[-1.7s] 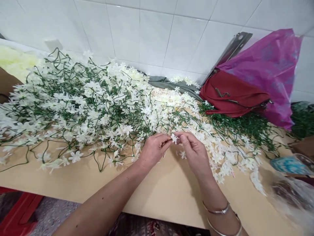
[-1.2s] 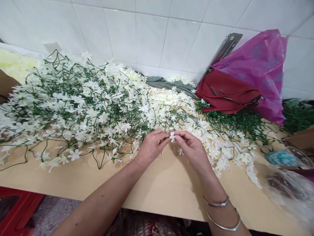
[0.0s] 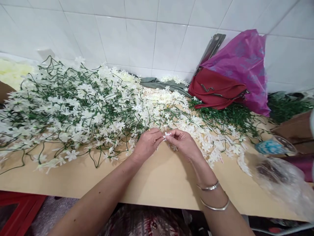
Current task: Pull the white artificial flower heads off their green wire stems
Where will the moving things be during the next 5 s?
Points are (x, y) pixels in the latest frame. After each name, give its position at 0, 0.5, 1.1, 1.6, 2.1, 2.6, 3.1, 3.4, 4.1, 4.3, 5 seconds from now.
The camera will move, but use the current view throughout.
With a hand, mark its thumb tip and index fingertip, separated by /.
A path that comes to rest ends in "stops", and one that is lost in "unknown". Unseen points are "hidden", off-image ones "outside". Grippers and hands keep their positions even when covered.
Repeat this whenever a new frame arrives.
white flower head: (166, 136) (163, 136) (163, 136) (165, 135) (165, 136) (163, 135) (168, 135) (169, 135) (177, 148) (179, 149) (183, 146)
left hand: (164, 137)/(163, 141) (162, 136)/(162, 141) (161, 136)/(162, 141) (163, 136)/(163, 141) (162, 137)/(160, 144) (161, 137)/(161, 143) (163, 137)/(166, 139) (165, 139)/(168, 140) (170, 148)/(178, 147) (175, 151)/(177, 152) (168, 140)/(172, 140)
right hand: (164, 135)/(169, 138) (162, 135)/(167, 137) (162, 135)/(167, 138) (164, 135)/(167, 137) (164, 135)/(167, 138) (163, 134)/(166, 137) (166, 136)/(171, 138) (167, 136)/(172, 139) (176, 126)/(175, 128) (180, 122)/(179, 124) (179, 120)/(179, 121)

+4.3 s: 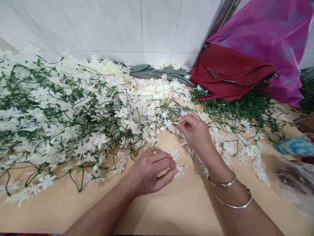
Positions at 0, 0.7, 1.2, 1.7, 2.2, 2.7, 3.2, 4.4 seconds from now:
white flower head: (179, 171) (185, 167) (185, 167) (185, 167) (182, 173) (179, 177) (173, 177) (153, 138)
small white plastic stamen: (175, 123) (176, 123) (178, 123) (179, 122) (177, 123) (177, 122) (176, 122) (169, 135)
left hand: (175, 169)/(177, 170) (166, 152)/(171, 151) (171, 153)/(180, 154) (190, 169)/(188, 164) (187, 178)/(183, 178) (180, 172)/(178, 174) (159, 144)/(166, 139) (151, 139)/(152, 142)
right hand: (180, 124)/(180, 127) (179, 123)/(179, 124) (180, 122)/(180, 123) (182, 122)/(182, 124) (181, 123)/(181, 125) (181, 123)/(180, 125) (178, 123)/(178, 124) (165, 138)/(170, 138)

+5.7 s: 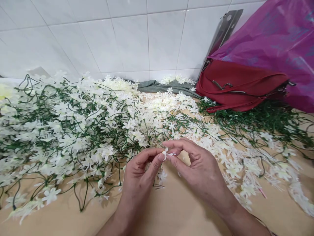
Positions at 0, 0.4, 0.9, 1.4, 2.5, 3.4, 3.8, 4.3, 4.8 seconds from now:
white flower head: (165, 154) (165, 155) (168, 149) (183, 139) (179, 143) (173, 146) (173, 172) (161, 170) (170, 151)
green wire stem with white flower: hidden hidden (158, 173) (158, 173) (146, 154) (156, 153) (160, 185) (153, 176) (153, 169)
left hand: (163, 155)/(166, 154) (163, 155)/(166, 153) (156, 154)/(158, 144) (160, 182)/(164, 168) (140, 141)/(153, 157) (156, 161)/(164, 168) (96, 130)/(133, 148) (167, 161)/(165, 162) (157, 150)/(159, 151)
right hand: (167, 154)/(163, 145) (166, 154)/(164, 155) (170, 148)/(173, 152) (182, 139)/(188, 141) (180, 141)/(182, 142) (171, 148)/(176, 146) (174, 166)/(181, 167) (164, 165)/(167, 167) (171, 150)/(175, 149)

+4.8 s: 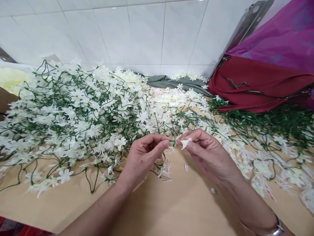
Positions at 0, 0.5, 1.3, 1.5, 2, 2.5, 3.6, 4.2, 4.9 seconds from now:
white flower head: (185, 143) (180, 146) (174, 148) (173, 149) (175, 146) (174, 146) hidden hidden hidden
green wire stem: hidden hidden hidden hidden hidden hidden hidden (170, 169) (182, 147)
left hand: (170, 142)/(171, 143) (172, 145)/(171, 148) (171, 144)/(170, 151) (172, 145)/(170, 151) (172, 144)/(172, 150) (172, 144)/(171, 152) (152, 141)/(166, 131) (161, 142)/(169, 138) (179, 155)/(180, 154)
right hand: (186, 143)/(188, 143) (180, 145)/(182, 145) (173, 147)/(176, 148) (172, 147)/(175, 148) (176, 144)/(175, 141) (173, 145)/(176, 147) (183, 139)/(185, 140) (180, 171)/(187, 182) (185, 163)/(186, 168)

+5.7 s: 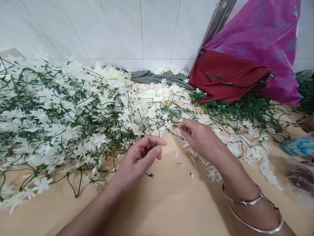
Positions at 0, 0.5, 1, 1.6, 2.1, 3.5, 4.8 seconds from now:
green wire stem: (148, 167) (161, 184) (150, 166) (147, 162) (147, 162) (155, 163) (156, 164)
white flower head: hidden hidden (160, 134) (155, 136) (156, 136) (164, 137) (164, 142)
left hand: (161, 147)/(165, 147) (174, 163)/(181, 165) (156, 142)/(153, 134) (154, 136)/(152, 142) (155, 138)/(154, 142) (154, 138)/(157, 142) (158, 144)/(161, 148)
right hand: (184, 131)/(181, 134) (176, 126)/(173, 128) (167, 134)/(168, 135) (162, 137)/(164, 138) (161, 135)/(161, 137) (162, 137)/(165, 135) (161, 139)/(164, 144)

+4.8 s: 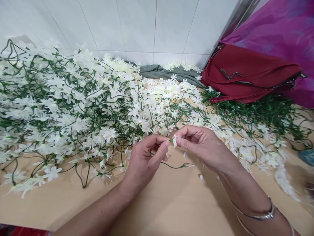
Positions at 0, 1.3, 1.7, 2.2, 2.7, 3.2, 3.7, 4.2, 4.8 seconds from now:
green wire stem: (166, 163) (166, 163) (166, 164) (166, 167) (167, 163) (173, 162) (172, 154) (170, 153) (163, 146)
white flower head: (175, 141) (170, 141) (171, 142) (171, 143) (171, 139) (168, 135) (167, 139) (173, 138) (162, 135)
small white plastic stamen: hidden hidden hidden hidden hidden hidden (193, 121) (177, 137) (177, 132)
left hand: (169, 143)/(171, 146) (167, 142)/(167, 149) (167, 143)/(167, 150) (167, 145)/(168, 151) (167, 141)/(167, 145) (163, 142)/(171, 149) (168, 139)/(171, 137) (173, 141)/(171, 137) (163, 135)/(160, 138)
right hand: (173, 138)/(175, 143) (169, 141)/(171, 141) (169, 142)/(173, 144) (169, 143)/(173, 146) (170, 139)/(172, 140) (200, 123)/(197, 123) (195, 120)/(196, 120) (175, 136)/(177, 136) (177, 134)/(180, 136)

